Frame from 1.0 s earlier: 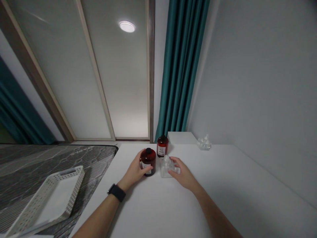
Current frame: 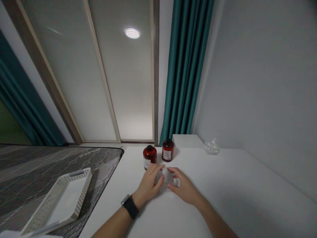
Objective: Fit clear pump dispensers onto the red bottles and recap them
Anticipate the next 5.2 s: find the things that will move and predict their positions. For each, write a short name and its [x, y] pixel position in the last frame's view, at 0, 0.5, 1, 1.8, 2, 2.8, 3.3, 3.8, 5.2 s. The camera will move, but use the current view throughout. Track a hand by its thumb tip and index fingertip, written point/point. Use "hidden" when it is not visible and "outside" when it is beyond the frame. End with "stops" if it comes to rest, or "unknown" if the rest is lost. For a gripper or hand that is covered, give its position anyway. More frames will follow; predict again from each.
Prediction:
clear hexagonal bottle: [166, 178] [166, 182] [166, 181] [169, 181] [170, 182] stops
clear pump dispenser: [165, 171] [164, 173] [165, 174] [169, 174] [169, 174] [170, 174] [170, 174] [171, 174] [176, 170]
left hand: [162, 176]/[166, 168] [165, 176]/[168, 174] [166, 179]/[163, 175] [171, 185]/[169, 176] [172, 187]/[168, 177] [171, 187]/[168, 173] stops
right hand: [169, 186]/[167, 170] [167, 189]/[166, 167] [167, 190]/[166, 166] [169, 180]/[171, 162] [173, 178]/[173, 161] [172, 181]/[173, 160] [171, 181]/[172, 162] [177, 182]/[175, 162] [177, 171]/[175, 163]

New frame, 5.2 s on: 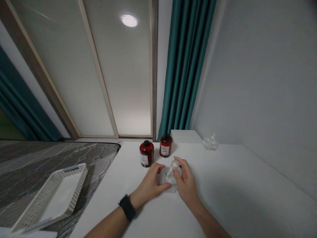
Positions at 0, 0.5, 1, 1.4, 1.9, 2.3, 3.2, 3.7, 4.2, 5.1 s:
clear pump dispenser: [174, 166] [177, 164] [179, 163] [180, 163] [180, 163] [180, 163] [181, 163] [181, 161] [184, 160] [182, 162]
right hand: [175, 168]/[173, 159] [179, 164]/[180, 156] [179, 161]/[181, 155] [180, 161]/[181, 155] [181, 161]/[183, 155] [180, 163]/[181, 157] [181, 161]/[183, 155] [183, 158]/[182, 155] [189, 155]/[188, 155] [184, 162]/[185, 155]

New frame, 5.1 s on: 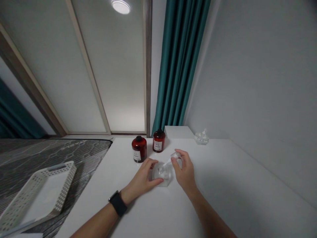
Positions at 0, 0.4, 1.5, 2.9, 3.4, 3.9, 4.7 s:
red bottle with black cap and white label: [139, 149] [139, 149] [139, 149] [139, 149] [141, 152] [147, 159] [148, 159]
clear hexagonal bottle: [162, 174] [162, 175] [163, 174] [160, 175] [160, 171] [165, 166] [161, 169]
left hand: [160, 179]/[159, 164] [160, 179]/[159, 165] [159, 177]/[159, 165] [143, 154]/[132, 141] [145, 157]/[139, 143] [150, 167]/[147, 148] [151, 167]/[148, 149]
right hand: [176, 156]/[177, 150] [180, 152]/[182, 148] [179, 163]/[175, 157] [159, 181]/[157, 164] [159, 176]/[160, 159] [163, 168]/[166, 152] [154, 157]/[152, 149]

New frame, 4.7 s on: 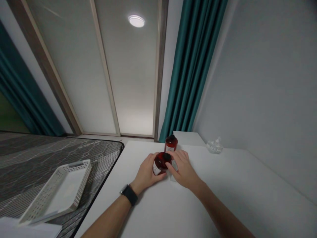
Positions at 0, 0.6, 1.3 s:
right hand: [168, 162]/[166, 154] [163, 158]/[165, 157] [168, 161]/[162, 160]

